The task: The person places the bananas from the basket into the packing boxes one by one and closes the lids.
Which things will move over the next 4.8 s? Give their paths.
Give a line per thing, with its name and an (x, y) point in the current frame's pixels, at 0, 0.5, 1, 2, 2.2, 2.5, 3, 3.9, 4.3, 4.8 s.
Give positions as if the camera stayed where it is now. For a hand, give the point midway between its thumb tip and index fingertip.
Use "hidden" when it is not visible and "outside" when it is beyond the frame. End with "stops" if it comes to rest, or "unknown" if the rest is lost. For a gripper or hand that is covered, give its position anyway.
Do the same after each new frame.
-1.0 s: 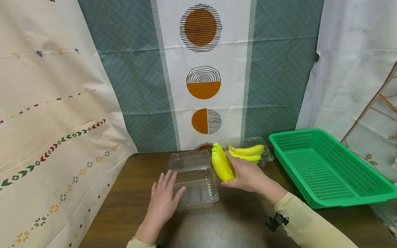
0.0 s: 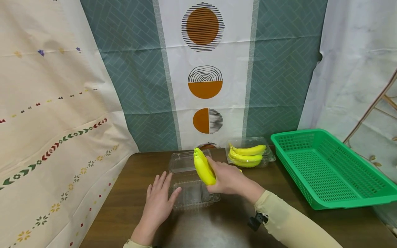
bunch of yellow bananas: (204, 167) (199, 180) (193, 183) (186, 189) (185, 191) (185, 190) (187, 190) (191, 191) stops
right hand: (205, 172) (196, 174) (190, 177) (183, 185) (182, 186) (183, 186) (187, 186) (202, 182) (205, 184) (206, 185)

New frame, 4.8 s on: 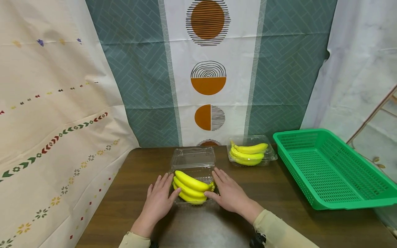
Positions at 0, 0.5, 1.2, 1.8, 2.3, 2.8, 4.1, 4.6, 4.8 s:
left hand: (175, 183) (175, 182) (174, 176) (173, 169) (172, 167) (173, 165) unknown
right hand: (207, 183) (207, 182) (208, 172) (208, 166) (209, 164) (208, 164) (208, 161) (208, 158) (208, 157)

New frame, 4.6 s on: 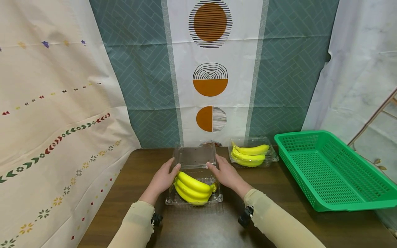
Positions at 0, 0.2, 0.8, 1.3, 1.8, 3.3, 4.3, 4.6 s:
left hand: (175, 162) (174, 162) (171, 157) (170, 156) (169, 156) (163, 163) (167, 175) (167, 178)
right hand: (210, 159) (210, 158) (211, 154) (212, 152) (213, 151) (217, 159) (216, 172) (217, 174)

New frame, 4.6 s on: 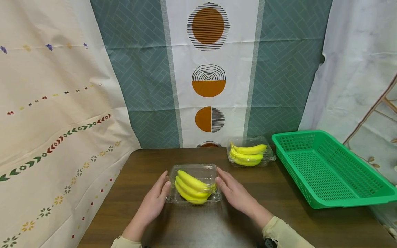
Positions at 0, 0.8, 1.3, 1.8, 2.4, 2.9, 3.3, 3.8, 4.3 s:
left hand: (167, 176) (167, 182) (166, 186) (165, 190) (165, 198) (165, 199) (164, 200) stops
right hand: (215, 173) (215, 179) (216, 183) (217, 189) (220, 200) stops

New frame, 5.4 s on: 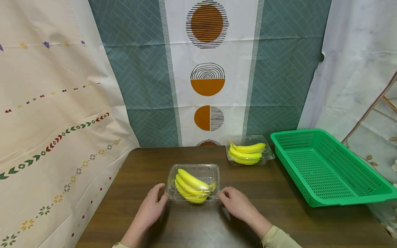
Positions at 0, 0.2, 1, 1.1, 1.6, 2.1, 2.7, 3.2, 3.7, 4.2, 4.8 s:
bunch of yellow bananas: (193, 186) (193, 186) (193, 186) (193, 186) (193, 186) (193, 186) (195, 183) (196, 180) (197, 176) (199, 171) (200, 167)
clear plastic clamshell box: (194, 183) (194, 183) (194, 183) (194, 183) (194, 183) (194, 183) (195, 180) (197, 177) (198, 173) (199, 168) (200, 164)
left hand: (164, 189) (166, 189) (169, 191) (170, 191) (170, 194) (171, 195) (174, 192) (176, 189) (178, 185) (180, 179) (182, 174)
right hand: (217, 197) (216, 194) (212, 192) (211, 192) (209, 197) (209, 199) (210, 194) (212, 188) (213, 183) (214, 178) (214, 172)

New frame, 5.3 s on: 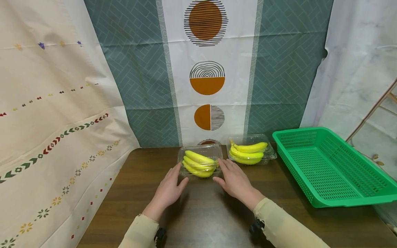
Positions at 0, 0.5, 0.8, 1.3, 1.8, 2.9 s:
bunch of yellow bananas: (200, 165) (199, 162) (199, 161) (200, 158) (200, 156) (200, 155)
clear plastic clamshell box: (200, 161) (200, 159) (200, 157) (200, 155) (200, 153) (201, 152)
left hand: (182, 172) (182, 169) (182, 167) (183, 164) (183, 162) unknown
right hand: (214, 170) (214, 167) (213, 165) (213, 162) (213, 160) unknown

